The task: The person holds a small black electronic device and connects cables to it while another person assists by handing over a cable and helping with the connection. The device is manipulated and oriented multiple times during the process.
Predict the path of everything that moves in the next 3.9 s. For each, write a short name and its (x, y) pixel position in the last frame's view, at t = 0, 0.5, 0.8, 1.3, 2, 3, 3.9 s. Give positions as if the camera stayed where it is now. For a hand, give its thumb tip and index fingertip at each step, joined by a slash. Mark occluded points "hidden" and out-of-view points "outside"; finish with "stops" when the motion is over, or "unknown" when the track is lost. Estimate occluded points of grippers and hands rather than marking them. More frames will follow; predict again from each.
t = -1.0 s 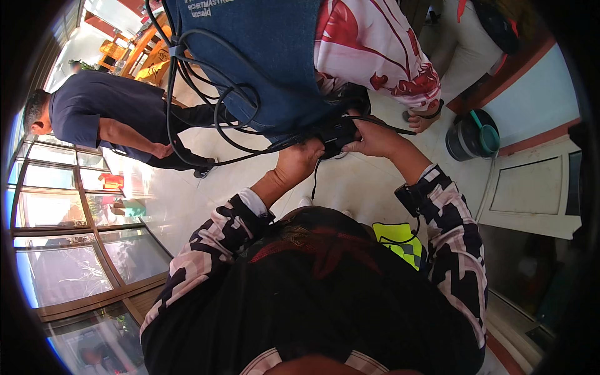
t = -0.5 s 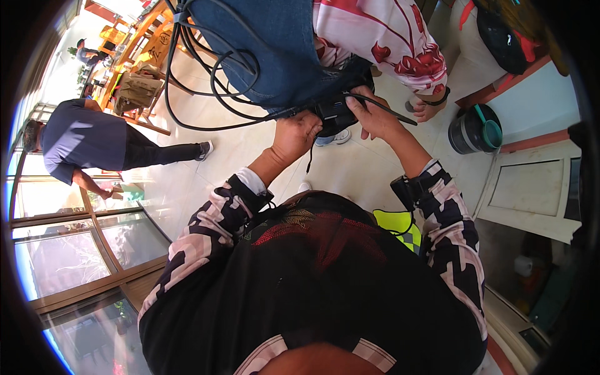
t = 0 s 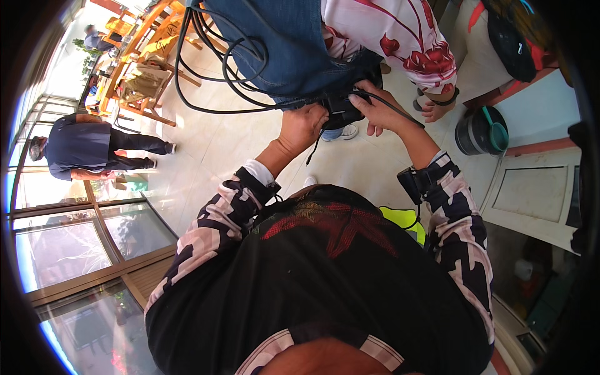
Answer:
left hand: (326, 117)/(323, 115) (317, 117)/(321, 96) (319, 119)/(325, 101) (315, 118)/(322, 101) (320, 110)/(324, 102) (317, 111)/(321, 105) (310, 116)/(326, 113)
right hand: (347, 100)/(356, 87) (350, 114)/(352, 88) (350, 116)/(347, 90) (353, 113)/(352, 84) (361, 114)/(353, 100) (362, 122)/(351, 100) (357, 122)/(346, 111)

